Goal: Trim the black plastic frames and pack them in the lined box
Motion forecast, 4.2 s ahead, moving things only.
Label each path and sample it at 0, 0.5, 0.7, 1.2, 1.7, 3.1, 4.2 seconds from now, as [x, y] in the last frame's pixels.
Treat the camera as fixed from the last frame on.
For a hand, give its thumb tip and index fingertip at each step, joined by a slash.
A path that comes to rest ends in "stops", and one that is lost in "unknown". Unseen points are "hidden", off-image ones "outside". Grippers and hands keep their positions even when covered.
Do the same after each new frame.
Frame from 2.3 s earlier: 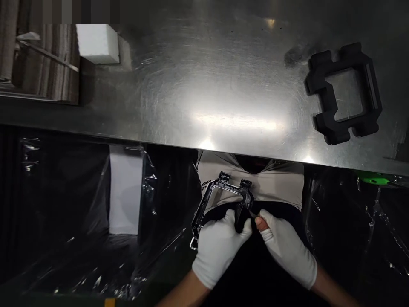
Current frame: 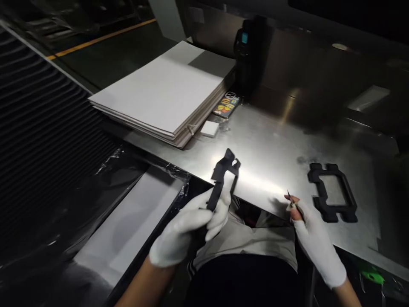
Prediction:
black plastic frame: [222, 183] [273, 177] [276, 177] [261, 177] [228, 201] [203, 238] [215, 256]
metal trimming knife: [296, 207] [264, 204] [266, 198] [287, 184] [291, 188] stops
white sponge block: [210, 129] [210, 129] [210, 129] [210, 129] [210, 129] [207, 136] [229, 225]
left hand: [217, 212]/[226, 211] [269, 189]/[269, 198] [273, 191]/[271, 199] [251, 180]/[253, 185] [191, 205]/[199, 215] [208, 279]/[212, 254] [210, 289]/[222, 272]
right hand: [290, 207]/[283, 197] [268, 203]/[266, 200] [272, 200]/[271, 197] [288, 188]/[287, 185] unknown

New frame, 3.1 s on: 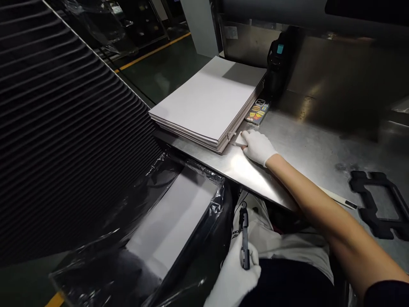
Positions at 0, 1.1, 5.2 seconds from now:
black plastic frame: [245, 236] [267, 251] [190, 185]
black plastic frame: [380, 205] [380, 205] [400, 217]
white sponge block: [242, 139] [270, 226] [242, 128]
left hand: [255, 276]/[255, 252] [259, 286]/[268, 272] [369, 262]/[359, 249]
right hand: [245, 147]/[243, 139] [274, 236]/[265, 215] [383, 233]/[393, 233]

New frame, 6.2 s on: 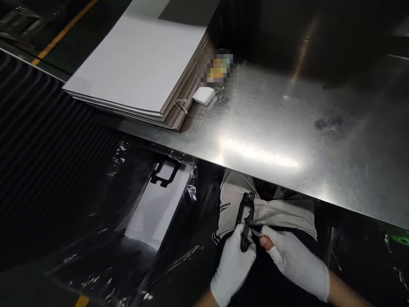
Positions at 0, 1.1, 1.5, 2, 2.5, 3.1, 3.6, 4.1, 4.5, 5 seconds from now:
black plastic frame: [245, 222] [243, 222] [243, 221] [245, 223] [242, 227] [242, 228] [243, 226] [240, 217] [269, 150] [294, 141]
metal trimming knife: [259, 233] [246, 235] [248, 236] [267, 236] [265, 249] [265, 250] [265, 249] [283, 233] [332, 180] [292, 162]
left hand: [253, 246]/[253, 237] [251, 245]/[248, 247] [254, 239]/[249, 245] [258, 245]/[250, 248] [257, 252]/[252, 244] [260, 248]/[250, 255] [262, 243]/[251, 252] [248, 232]/[241, 255] [264, 144]/[265, 178] [293, 132]/[295, 159]
right hand: [263, 239]/[265, 249] [244, 235]/[247, 246] [246, 232]/[247, 242] [268, 237]/[269, 254] [266, 248]/[268, 264] [265, 249]/[266, 265] [265, 249]/[266, 263] [282, 234]/[278, 244] [330, 184]/[329, 196] [295, 166]/[286, 166]

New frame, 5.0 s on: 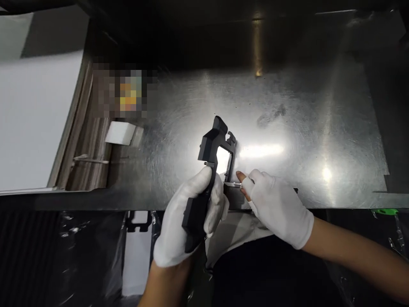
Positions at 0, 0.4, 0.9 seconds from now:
black plastic frame: [211, 179] [213, 177] [176, 225]
metal trimming knife: [239, 185] [250, 163] [273, 163]
left hand: [207, 167]/[218, 205] [212, 167]/[222, 204] [122, 234]/[161, 265]
right hand: [248, 184]/[243, 184] [257, 166]/[257, 171] [231, 196]/[199, 191]

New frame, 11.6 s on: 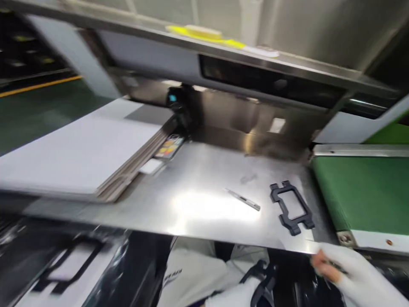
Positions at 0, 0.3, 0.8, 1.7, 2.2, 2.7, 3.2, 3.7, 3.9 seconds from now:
black plastic frame: [259, 284] [219, 298] [199, 292] [204, 284] [211, 305] outside outside stops
metal trimming knife: [244, 200] [235, 202] outside [207, 299] [205, 306] outside outside outside outside
left hand: [273, 306]/[273, 281] outside outside/[208, 298] outside outside outside/[184, 302] outside outside outside
right hand: [314, 257]/[323, 265] [239, 203]/[242, 201] outside [205, 300]/outside unknown

